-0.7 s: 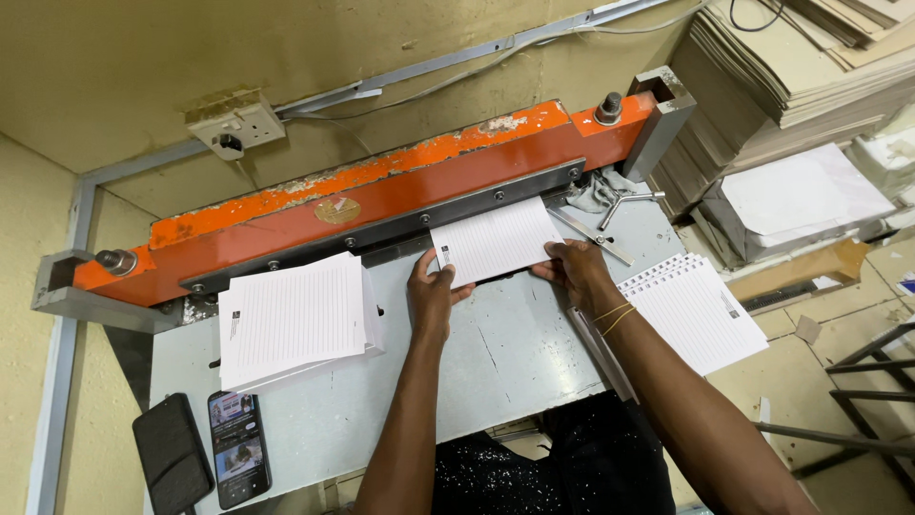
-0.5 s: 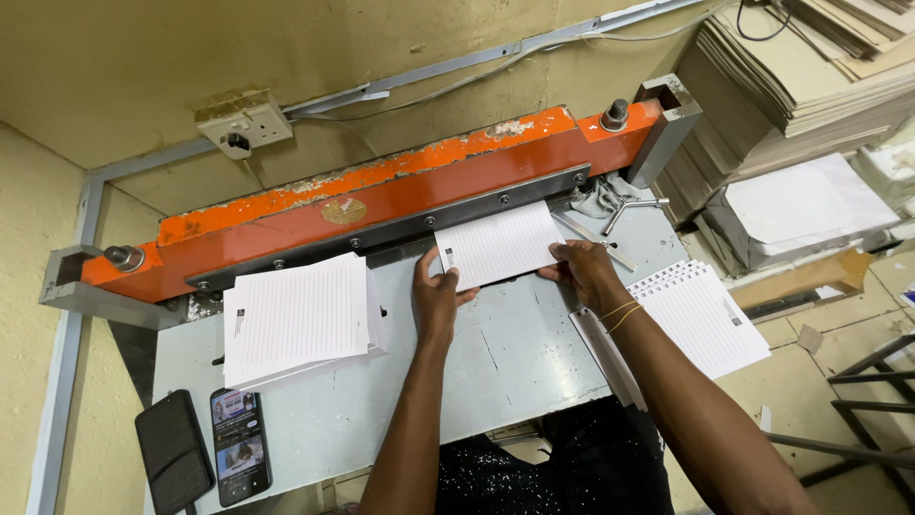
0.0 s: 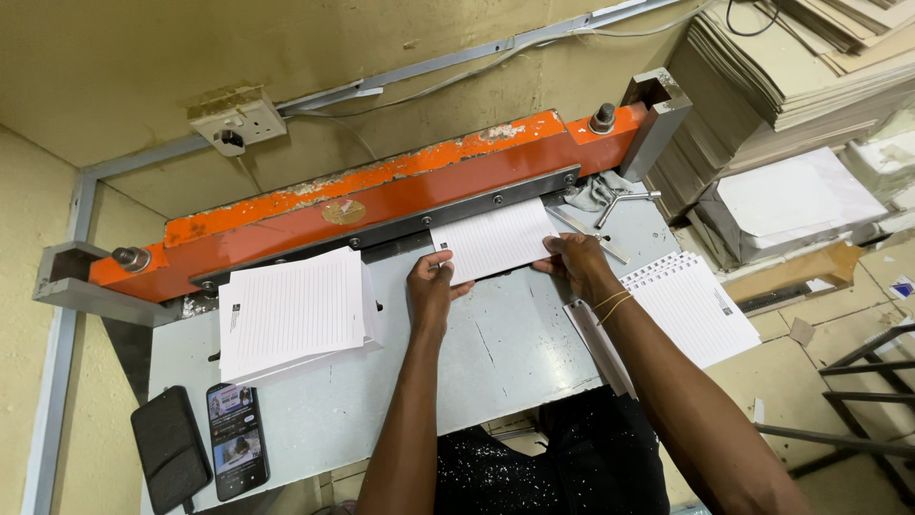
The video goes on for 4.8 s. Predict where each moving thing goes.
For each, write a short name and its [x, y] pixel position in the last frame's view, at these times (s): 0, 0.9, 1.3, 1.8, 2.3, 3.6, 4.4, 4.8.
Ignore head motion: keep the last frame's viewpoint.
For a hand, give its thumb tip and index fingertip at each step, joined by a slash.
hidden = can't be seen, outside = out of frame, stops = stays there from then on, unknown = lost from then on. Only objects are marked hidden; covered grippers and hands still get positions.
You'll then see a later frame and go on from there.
thin batch of lined paper sheets: [495, 240] [686, 320] stops
thin batch of lined paper sheets: [293, 312] [293, 312] [293, 312] [287, 312] [310, 336] [489, 354] [496, 252] [493, 240]
left hand: [447, 267]/[449, 254] [316, 357]/[313, 346] [317, 354]/[310, 337] [312, 349]/[310, 338] [315, 366]/[321, 362] [434, 372]/[432, 360] [443, 280]/[440, 277] [442, 267]/[432, 258]
right hand: [546, 240]/[542, 241] [635, 412]/[642, 372] [625, 390]/[624, 372] [572, 399]/[564, 372] [398, 336]/[384, 356] [522, 358]/[527, 349] [544, 263]/[546, 258] [542, 250]/[543, 250]

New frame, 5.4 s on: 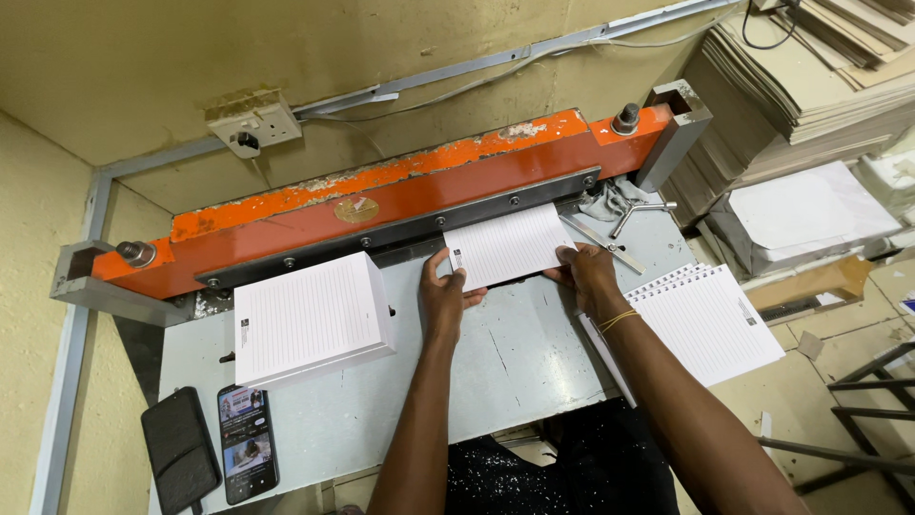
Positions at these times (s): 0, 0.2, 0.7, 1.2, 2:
thin batch of lined paper sheets: [509, 246] [509, 248] [525, 257] [698, 342] [669, 349]
left hand: [458, 272]/[446, 252] [459, 273]/[458, 255] [454, 288]/[457, 275] [326, 364]/[321, 357] [311, 348]/[313, 341]
right hand: [560, 249]/[559, 248] [560, 249]/[560, 248] [584, 250]/[581, 248] [666, 423]/[663, 378] [350, 290]/[356, 310]

